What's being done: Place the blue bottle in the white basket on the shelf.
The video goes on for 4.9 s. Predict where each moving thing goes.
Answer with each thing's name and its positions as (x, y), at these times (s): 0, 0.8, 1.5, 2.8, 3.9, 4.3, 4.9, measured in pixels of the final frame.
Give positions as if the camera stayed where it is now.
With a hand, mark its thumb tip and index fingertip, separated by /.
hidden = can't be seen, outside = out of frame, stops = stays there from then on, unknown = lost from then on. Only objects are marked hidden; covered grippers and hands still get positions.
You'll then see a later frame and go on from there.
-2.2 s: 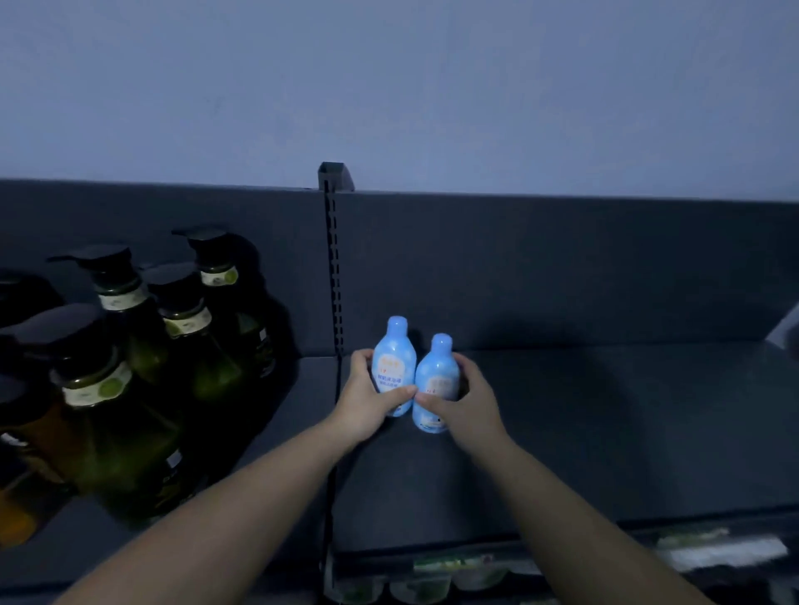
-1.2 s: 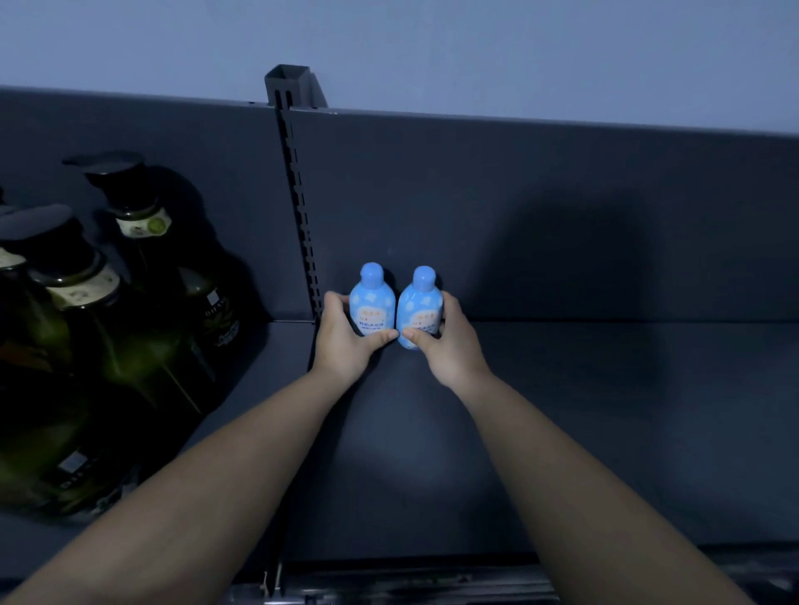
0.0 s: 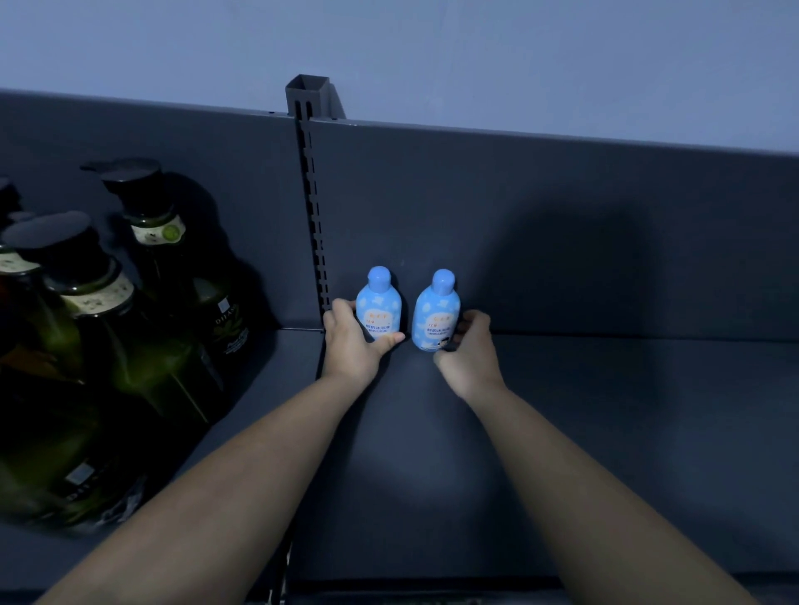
left hand: (400, 334)/(360, 314) (400, 352)/(354, 318) (330, 437)/(283, 375) unknown
right hand: (437, 353)/(455, 319) (429, 353)/(465, 322) (339, 448)/(349, 374) unknown

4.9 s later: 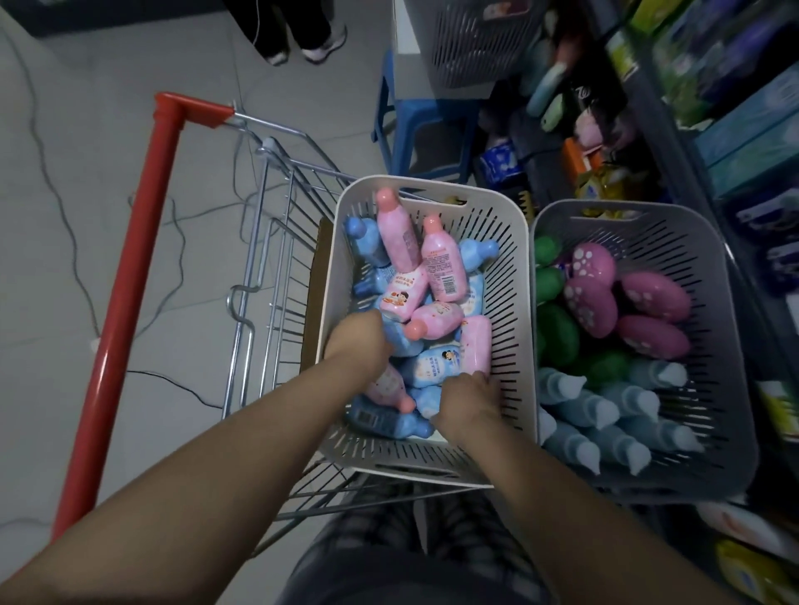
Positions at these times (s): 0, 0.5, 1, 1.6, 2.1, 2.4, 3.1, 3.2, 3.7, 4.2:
small blue bottle: (397, 337) (383, 342) (483, 310) outside outside outside outside outside outside outside
small blue bottle: (429, 400) (467, 365) (557, 328) outside outside outside outside outside outside outside
left hand: (382, 338)/(376, 325) (401, 312)/(385, 307) (489, 228)/(504, 267) outside/(775, 357) outside outside outside outside outside outside
right hand: (434, 412)/(447, 392) (469, 355)/(452, 358) (581, 319)/(521, 301) outside outside outside outside outside outside outside

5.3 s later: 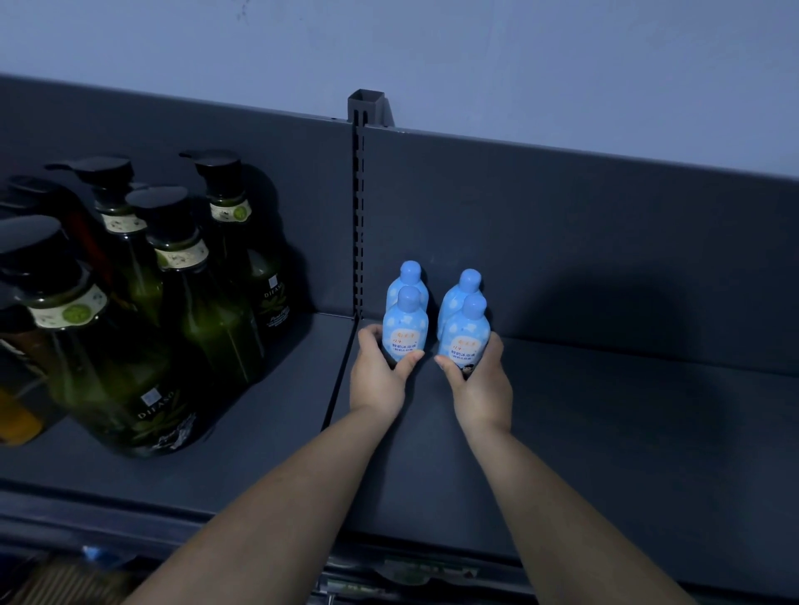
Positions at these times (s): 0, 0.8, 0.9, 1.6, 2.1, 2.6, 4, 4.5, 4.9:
left hand: (418, 351)/(387, 332) (409, 350)/(384, 335) (407, 346)/(379, 326) (358, 454)/(340, 379) outside outside outside outside outside
right hand: (441, 355)/(478, 337) (437, 368)/(472, 341) (441, 369)/(483, 338) (432, 458)/(459, 385) outside/(236, 528) outside outside outside outside

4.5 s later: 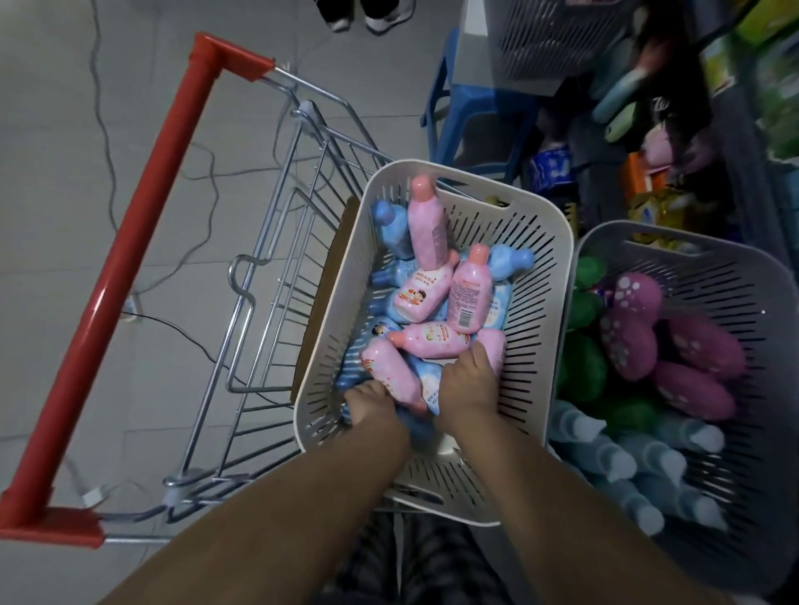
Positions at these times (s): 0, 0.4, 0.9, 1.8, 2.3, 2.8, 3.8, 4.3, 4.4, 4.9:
small blue bottle: (415, 428) (401, 422) (421, 413) (590, 295) outside hidden hidden hidden hidden hidden
small blue bottle: (428, 380) (428, 377) (447, 368) (660, 309) outside hidden hidden outside outside outside
left hand: (382, 419)/(376, 379) (372, 403)/(376, 372) (415, 417)/(423, 390) (601, 314)/(611, 302) outside unknown
right hand: (441, 393)/(451, 369) (432, 404)/(445, 359) (429, 383)/(449, 380) (639, 372)/(708, 310) outside unknown

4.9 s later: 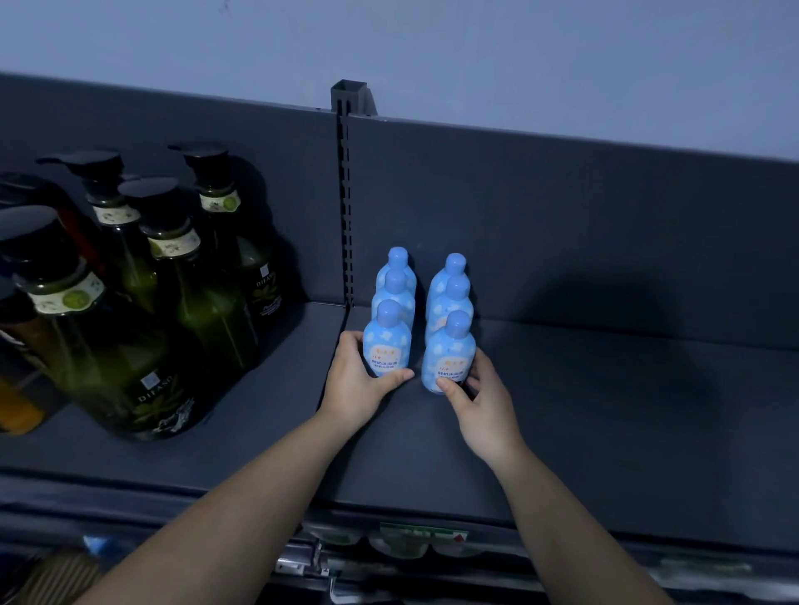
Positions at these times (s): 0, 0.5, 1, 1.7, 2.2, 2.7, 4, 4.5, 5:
left hand: (411, 372)/(372, 345) (415, 372)/(374, 346) (421, 378)/(381, 352) (417, 375)/(380, 347) (398, 391)/(366, 342) (367, 467)/(323, 384) unknown
right hand: (438, 381)/(455, 343) (441, 379)/(456, 342) (443, 379)/(457, 342) (442, 376)/(462, 343) (448, 412)/(497, 374) (458, 458)/(483, 380) unknown

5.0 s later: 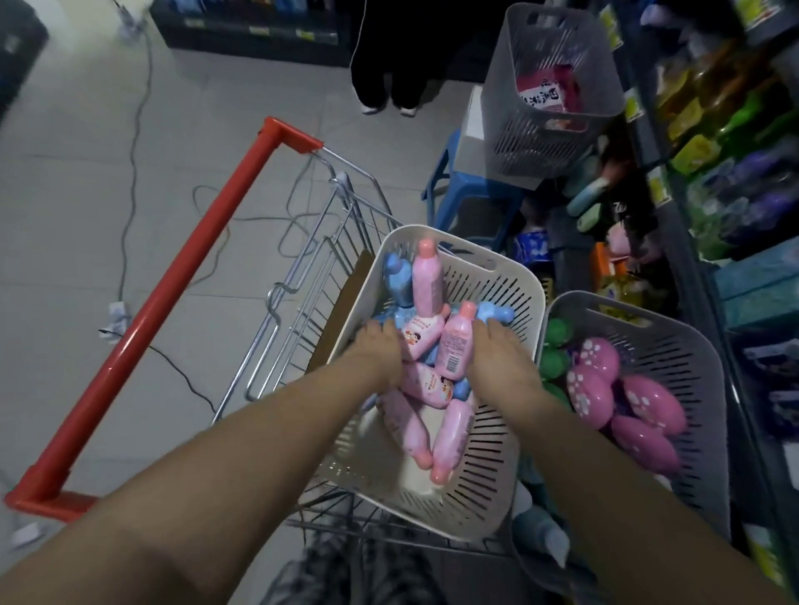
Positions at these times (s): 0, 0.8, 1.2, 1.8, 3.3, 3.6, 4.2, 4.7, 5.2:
small blue bottle: (398, 278) (416, 267) (419, 288) (450, 278) outside outside hidden hidden outside
small blue bottle: (493, 313) (473, 318) (479, 312) (515, 326) outside outside hidden outside outside
left hand: (401, 366)/(387, 317) (413, 277)/(404, 264) (412, 293)/(409, 289) (452, 236)/(436, 253) outside outside unknown
right hand: (476, 359)/(474, 329) (486, 310)/(487, 306) (489, 304)/(491, 301) (580, 281)/(564, 292) outside outside unknown

